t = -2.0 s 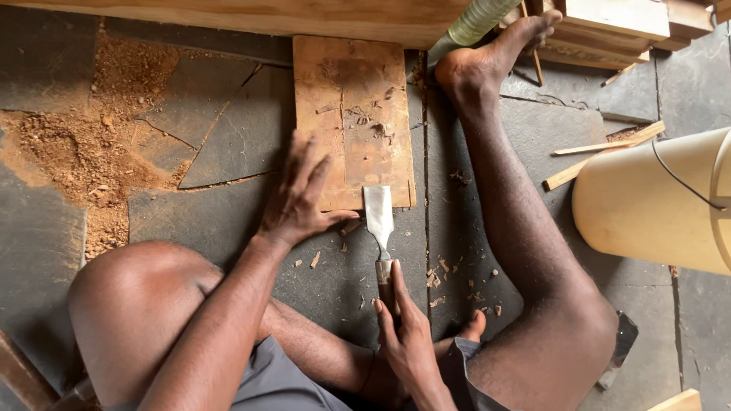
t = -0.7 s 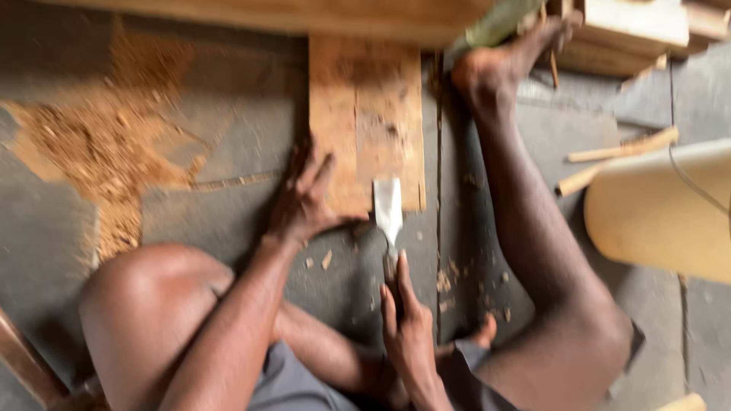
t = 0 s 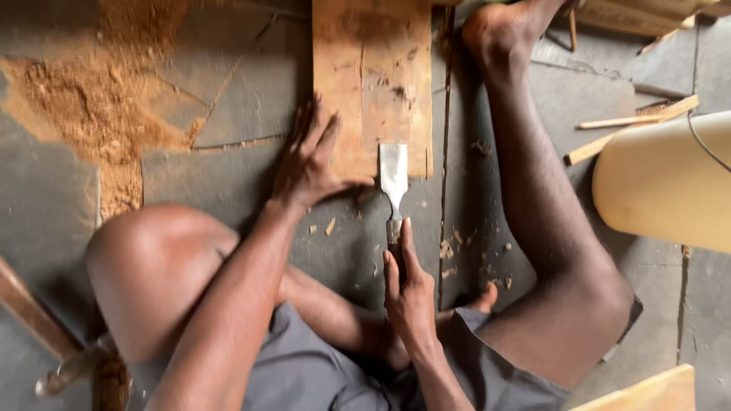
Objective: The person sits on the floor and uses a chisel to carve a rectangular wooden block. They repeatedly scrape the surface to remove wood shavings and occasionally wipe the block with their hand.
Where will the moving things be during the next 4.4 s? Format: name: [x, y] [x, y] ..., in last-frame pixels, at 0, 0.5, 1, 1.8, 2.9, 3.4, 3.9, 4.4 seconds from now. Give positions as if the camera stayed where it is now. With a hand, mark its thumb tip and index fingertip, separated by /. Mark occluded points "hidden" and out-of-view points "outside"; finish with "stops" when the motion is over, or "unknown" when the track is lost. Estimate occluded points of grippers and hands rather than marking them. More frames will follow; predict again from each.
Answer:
wide flat chisel with dark handle: [395, 208] [391, 236] [388, 232] [386, 238] [385, 230] [382, 235] [382, 226] [383, 239]
rectangular wooden block: [373, 88] [366, 110] stops
left hand: [371, 199]/[335, 125] [365, 211]/[331, 136] [364, 213]/[334, 145] [362, 210]/[332, 142] [362, 213]/[332, 147] [362, 207]/[331, 139] [362, 208]/[334, 145] [366, 208]/[337, 144]
right hand: [390, 270]/[411, 234] [386, 283]/[406, 246] [384, 279]/[406, 242] [383, 285]/[404, 246] [381, 275]/[401, 237] [378, 281]/[399, 243] [376, 272]/[399, 234] [380, 284]/[402, 246]

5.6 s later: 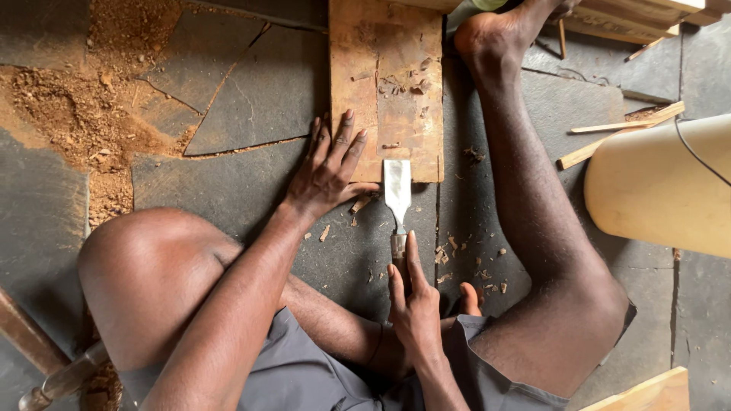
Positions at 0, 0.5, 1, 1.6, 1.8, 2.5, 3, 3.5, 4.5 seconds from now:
wide flat chisel with dark handle: [399, 224] [398, 218] [397, 209] [397, 223] [396, 220] [392, 211] [388, 225] [385, 217] [391, 220]
left hand: [376, 196]/[360, 131] [376, 192]/[360, 130] [373, 186]/[360, 131] [373, 190]/[359, 131] [375, 192]/[359, 133] [373, 189]/[364, 122] [363, 185]/[362, 127] [372, 194]/[364, 125] [368, 190]/[358, 122]
right hand: [391, 269]/[415, 232] [390, 262]/[415, 226] [389, 253]/[414, 215] [389, 270]/[414, 232] [389, 267]/[413, 231] [382, 253]/[408, 217] [384, 270]/[408, 232] [378, 253]/[405, 215] [385, 263]/[410, 225]

